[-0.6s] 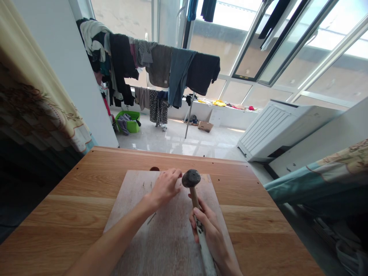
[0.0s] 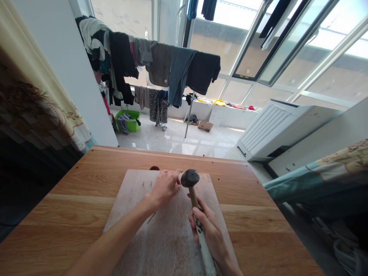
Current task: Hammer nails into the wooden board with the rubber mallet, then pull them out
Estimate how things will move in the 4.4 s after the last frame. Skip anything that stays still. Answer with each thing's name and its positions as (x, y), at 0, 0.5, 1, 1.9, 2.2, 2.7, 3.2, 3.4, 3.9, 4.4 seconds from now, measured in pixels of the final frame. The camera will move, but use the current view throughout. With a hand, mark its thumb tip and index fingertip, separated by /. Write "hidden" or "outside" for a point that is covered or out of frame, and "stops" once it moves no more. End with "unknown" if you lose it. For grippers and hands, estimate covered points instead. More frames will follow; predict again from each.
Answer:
black rubber mallet with white handle: (197, 214) (200, 213) (202, 214) (209, 215) (214, 213) (213, 212) stops
small steel nail: (152, 218) (152, 218) (166, 210) (190, 198) (193, 180) (191, 184) stops
left hand: (178, 185)/(184, 178) (181, 185)/(181, 173) (152, 217)/(158, 216) (186, 202)/(192, 202) (193, 180)/(197, 179) (190, 183)/(193, 187) (190, 184)/(192, 187) (189, 185)/(192, 187) (189, 185)/(192, 185) (189, 185)/(194, 176)
right hand: (194, 204)/(186, 196) (197, 202)/(189, 194) (199, 202)/(192, 193) (207, 200)/(199, 189) (213, 197)/(204, 189) (212, 198)/(205, 186) (210, 198)/(203, 186) stops

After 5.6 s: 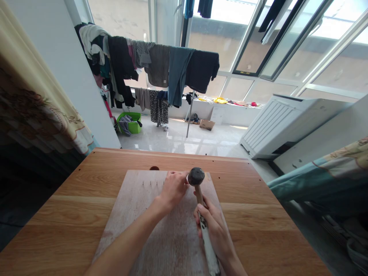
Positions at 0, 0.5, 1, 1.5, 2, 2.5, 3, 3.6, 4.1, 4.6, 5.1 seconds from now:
black rubber mallet with white handle: (201, 212) (206, 211) (208, 211) (211, 211) (220, 211) (222, 211) (220, 209) (217, 209) (215, 211) stops
small steel nail: hidden hidden (144, 215) (174, 201) (199, 190) (201, 183) (200, 183) stops
left hand: (187, 184)/(192, 179) (190, 182)/(189, 169) (143, 203)/(140, 209) (141, 223)/(157, 219) (200, 191)/(204, 193) (200, 183)/(201, 187) (196, 184)/(201, 186) (196, 184)/(202, 174) (195, 184)/(202, 176) stops
right hand: (197, 200)/(192, 194) (204, 198)/(197, 190) (205, 198)/(199, 190) (209, 197)/(203, 190) (219, 194)/(212, 187) (222, 192)/(216, 184) (219, 193)/(212, 186) (214, 193)/(207, 190) (212, 200)/(205, 192) (211, 202)/(203, 198) (212, 203)/(204, 197)

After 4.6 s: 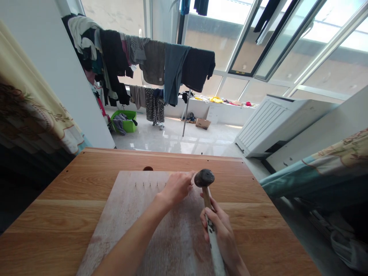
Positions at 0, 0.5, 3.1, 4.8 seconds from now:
black rubber mallet with white handle: (209, 214) (208, 215) (191, 214) (191, 214)
pale wooden board: (158, 225) (158, 225) (182, 230) (163, 217)
left hand: (190, 185)/(196, 178) (191, 185)/(196, 178) (127, 264)/(139, 237) (111, 224)/(115, 215)
right hand: (205, 204)/(198, 199) (206, 205)/(199, 198) (245, 250)/(248, 234) (224, 230)/(220, 219)

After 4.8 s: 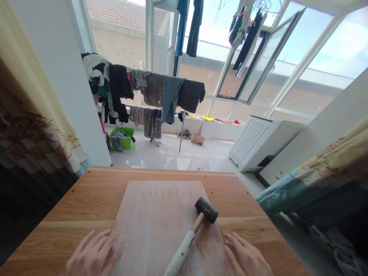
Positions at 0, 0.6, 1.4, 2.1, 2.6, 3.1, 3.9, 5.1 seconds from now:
pale wooden board: (170, 232) (162, 222) stops
small steel nail: (163, 192) (163, 192) (163, 192) (163, 192) (163, 192) (156, 188) hidden hidden
small steel nail: (183, 193) (183, 193) (183, 193) (183, 193) (183, 193) (174, 187) hidden hidden
bunch of steel nails: hidden hidden hidden hidden hidden hidden (154, 189) (142, 184)
left hand: (121, 242)/(123, 233) (154, 182)/(155, 179) (154, 194)/(158, 193) (152, 189)/(158, 188) (152, 189)/(157, 189) (154, 190)/(158, 194) (157, 188)/(157, 193) (147, 179)/(142, 183)
right hand: (226, 243)/(222, 233) (189, 174)/(189, 162) (181, 186)/(181, 176) (180, 187)/(180, 179) (182, 189)/(178, 186) (175, 188)/(173, 191) (166, 189)/(164, 192) (164, 190)/(162, 192)

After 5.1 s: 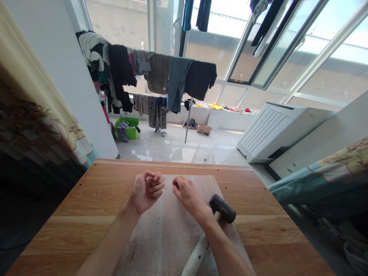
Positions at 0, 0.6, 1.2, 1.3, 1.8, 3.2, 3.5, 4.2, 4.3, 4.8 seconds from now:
bunch of steel nails: (152, 182) (146, 182) (140, 179) (130, 176) (141, 178) (159, 188) (169, 197) (163, 208) (162, 207) (157, 204)
left hand: (157, 176)/(151, 181) (151, 173)/(144, 176) (145, 170)/(140, 167) (138, 168)/(133, 164) (144, 170)/(142, 163) (168, 176)/(160, 183) (178, 203)/(173, 202) (165, 213)/(167, 212) (164, 213)/(167, 214) (156, 203)/(159, 207)
right hand: (175, 186)/(172, 188) (176, 182)/(174, 183) (179, 179)/(177, 180) (180, 179)/(178, 180) (181, 178)/(179, 180) (169, 189)/(163, 190) (173, 187)/(167, 188) (175, 183)/(171, 185) stops

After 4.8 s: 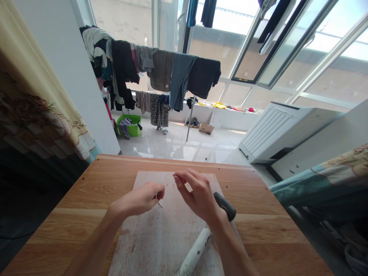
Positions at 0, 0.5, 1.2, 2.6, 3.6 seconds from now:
pale wooden board: (177, 222) (177, 222) (177, 222) (177, 222) (168, 219)
bunch of steel nails: (158, 199) (157, 200) (156, 204) (143, 216) (143, 216)
left hand: (157, 199)/(160, 202) (157, 203)/(159, 205) (153, 209)/(160, 206) (164, 198)/(165, 189) (101, 275)/(105, 253)
right hand: (177, 178)/(173, 180) (170, 184)/(170, 190) (163, 213)/(163, 216) (175, 185)/(171, 180) (228, 269)/(223, 247)

